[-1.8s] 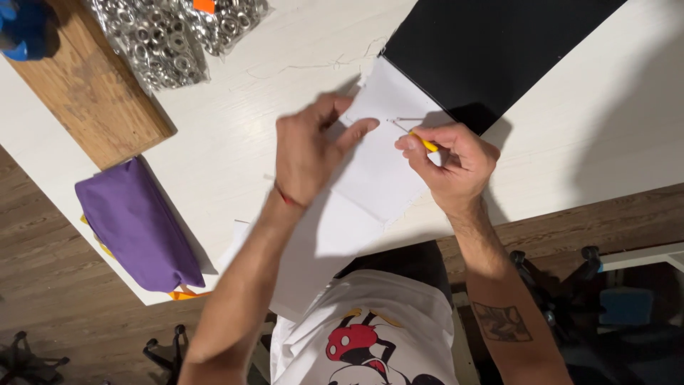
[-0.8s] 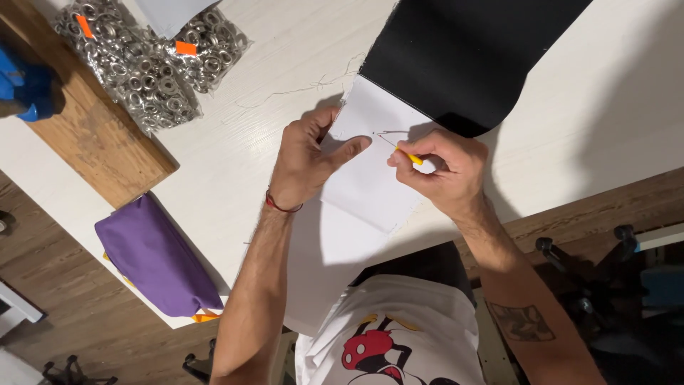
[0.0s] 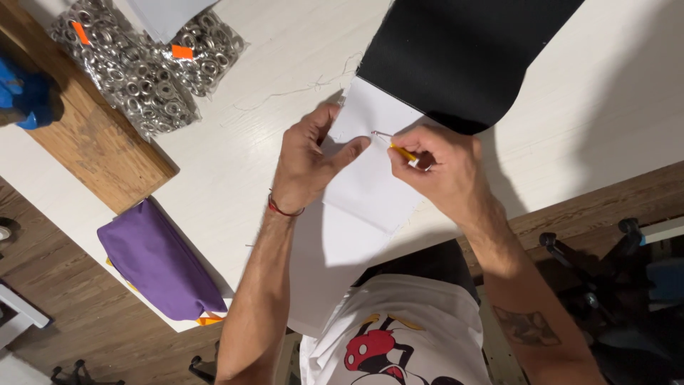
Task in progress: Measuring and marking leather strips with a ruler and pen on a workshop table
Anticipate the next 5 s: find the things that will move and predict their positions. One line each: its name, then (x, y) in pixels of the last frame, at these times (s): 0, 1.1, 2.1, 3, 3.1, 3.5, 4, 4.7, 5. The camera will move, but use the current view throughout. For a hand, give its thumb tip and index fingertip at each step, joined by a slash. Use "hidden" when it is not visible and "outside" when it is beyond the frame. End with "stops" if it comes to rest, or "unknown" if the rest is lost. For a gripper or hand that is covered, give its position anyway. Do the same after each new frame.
yellow seam ripper: (403, 153) (405, 150) (378, 159) (377, 153) (376, 151) (374, 150) (400, 144) (395, 117) (394, 116)
left hand: (365, 142)/(355, 127) (366, 142)/(354, 103) (363, 138)/(347, 144) (373, 131)/(351, 152) (368, 134)/(351, 153) (372, 135)/(344, 161) (369, 138)/(359, 138) (363, 136)/(362, 130) (364, 136)/(366, 127)
right hand: (387, 149)/(396, 144) (386, 147)/(389, 144) (367, 157)/(374, 159) (366, 156)/(371, 158) (365, 154)/(372, 157) (365, 154)/(371, 159) (390, 144)/(391, 137) (400, 111)/(391, 115) (397, 111)/(388, 114)

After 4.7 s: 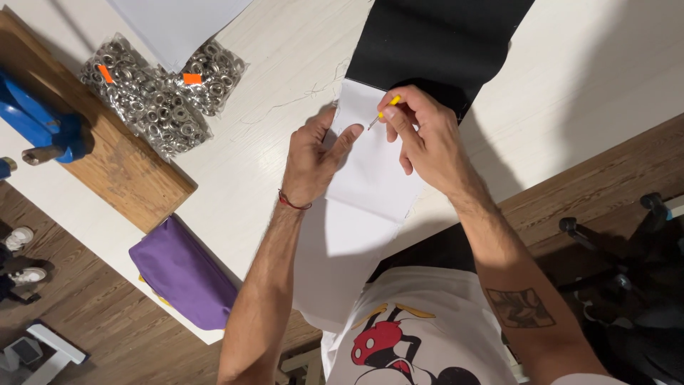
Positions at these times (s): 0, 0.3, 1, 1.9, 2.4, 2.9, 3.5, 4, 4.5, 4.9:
yellow seam ripper: (385, 111) (384, 110) (385, 111) (432, 165) (435, 163) (434, 163) (432, 160) (433, 158) stops
black and white fabric strip: (436, 48) (434, 48) (435, 41) (427, 43) (423, 49) (423, 51) (420, 50) (427, 44) (422, 50) (420, 52)
left hand: (358, 132)/(357, 127) (359, 133)/(360, 125) (357, 131)/(360, 122) (375, 153)/(365, 140) (378, 148)/(370, 137) (380, 149)/(373, 139) (381, 155)/(372, 141) (396, 158)/(378, 136) (387, 167)/(367, 151) (386, 167)/(368, 149)
right hand: (388, 105)/(380, 110) (385, 105)/(378, 109) (386, 106)/(378, 107) (413, 161)/(425, 157) (418, 159)/(430, 160) (420, 161)/(430, 163) (417, 158)/(425, 158) (419, 158)/(418, 152) (425, 155)/(420, 152) (425, 155)/(419, 153)

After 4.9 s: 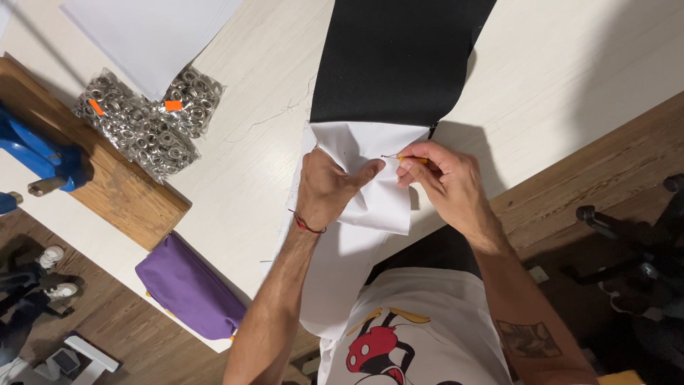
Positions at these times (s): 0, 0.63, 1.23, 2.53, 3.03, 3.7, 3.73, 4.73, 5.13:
yellow seam ripper: (413, 159) (396, 175) (395, 177) (400, 175) (412, 152) (401, 141) (401, 142) (434, 125) (466, 157)
black and white fabric strip: (398, 59) (398, 54) (396, 59) (394, 53) (395, 52) (398, 55) (399, 56) (405, 43) (419, 15)
left hand: (373, 173)/(356, 157) (372, 175)/(356, 157) (368, 173)/(356, 157) (364, 168)/(349, 149) (368, 170)/(351, 151) (368, 165)/(355, 146) (368, 165)/(355, 146) (369, 167)/(354, 146) (333, 206)/(319, 178)
right hand: (406, 161)/(401, 159) (382, 184)/(391, 181) (384, 178)/(390, 186) (391, 171)/(393, 168) (412, 149)/(401, 144) (399, 143)/(395, 148) (398, 144)/(395, 149) (429, 128)/(418, 123) (462, 155)/(439, 171)

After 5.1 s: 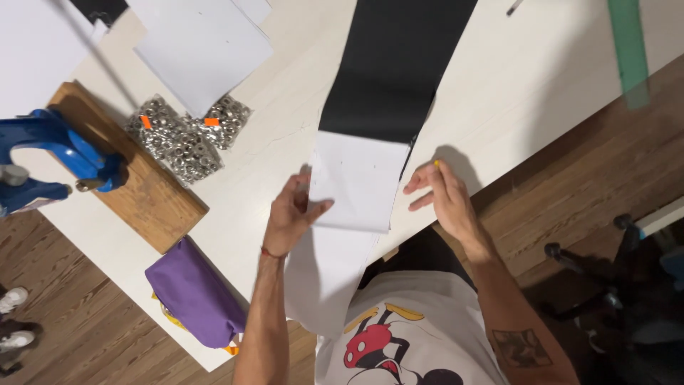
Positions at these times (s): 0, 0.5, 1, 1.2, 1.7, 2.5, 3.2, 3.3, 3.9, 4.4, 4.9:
yellow seam ripper: (436, 165) (428, 167) outside outside outside outside (512, 45) stops
black and white fabric strip: (398, 62) (385, 51) (365, 66) (369, 70) (371, 71) (233, 3) (233, 74) stops
green plastic ruler: (627, 45) (627, 45) (627, 45) (627, 45) (627, 45) (627, 45) (627, 45) outside outside (410, 95) (323, 153)
left hand: (333, 204)/(322, 182) (303, 244)/(278, 232) (312, 256)/(276, 250) (310, 257)/(282, 258) (311, 257)/(297, 267) (179, 218)/(147, 223) (458, 63)/(448, 59) (537, 32)/(520, 24) (508, 116)/(487, 92) (423, 170)/(396, 150) (427, 157)/(393, 140)
right hand: (434, 165)/(417, 180) (408, 169)/(419, 172) outside outside outside outside outside (574, 0)/outside outside (437, 74)/(400, 68) (535, 11)/outside

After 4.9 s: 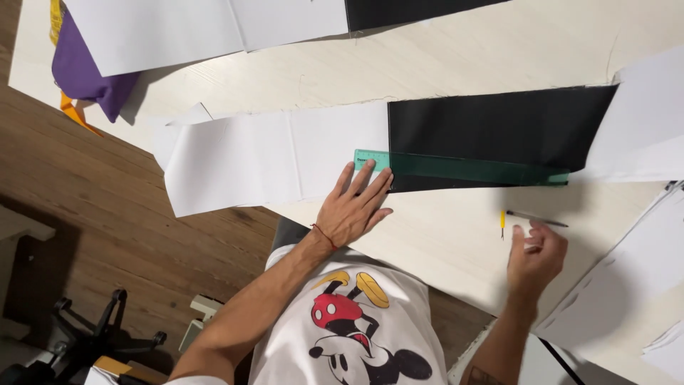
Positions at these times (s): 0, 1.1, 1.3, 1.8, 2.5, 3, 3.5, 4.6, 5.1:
black and white fabric strip: (492, 137) (492, 137) (492, 137) (492, 137) (492, 137) (492, 137) (492, 137) (497, 124) (475, 143)
green plastic ruler: (462, 169) (473, 160) (474, 158) (474, 154) (471, 148) (465, 147) (466, 146) (437, 173) (369, 198)
ballpoint pen: (537, 218) (531, 221) (542, 217) (632, 207) (415, 148) (399, 151) (398, 151) (428, 182) (362, 211)
left hand: (396, 210)/(397, 176) (405, 213)/(401, 177) (404, 212)/(400, 176) (405, 210)/(401, 173) (405, 205)/(402, 170) (402, 205)/(401, 172) (402, 205)/(401, 172) (374, 200)/(376, 165) (324, 166)/(346, 147)
right hand: (516, 227)/(534, 225) (539, 226)/(545, 218) (549, 223)/(551, 220) (650, 226)/(644, 217) (384, 159)/(387, 146) (373, 153)/(378, 151) (373, 152)/(379, 150) (434, 180)/(437, 159) (360, 209)/(377, 194)

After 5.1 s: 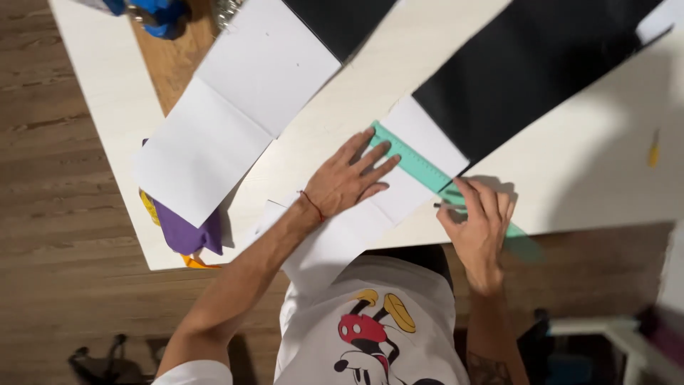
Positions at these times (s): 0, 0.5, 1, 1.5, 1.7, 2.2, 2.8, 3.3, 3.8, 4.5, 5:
black and white fabric strip: (524, 70) (485, 98) (478, 109) stops
green plastic ruler: (451, 190) (448, 190) (454, 196) (458, 202) stops
ballpoint pen: (454, 207) (451, 211) (449, 214) (451, 215) (450, 217) (448, 217) stops
right hand: (448, 202)/(456, 179) (443, 201)/(460, 187) (442, 201)/(461, 188) (448, 201)/(462, 192) (445, 204)/(462, 195) (443, 203)/(460, 196) stops

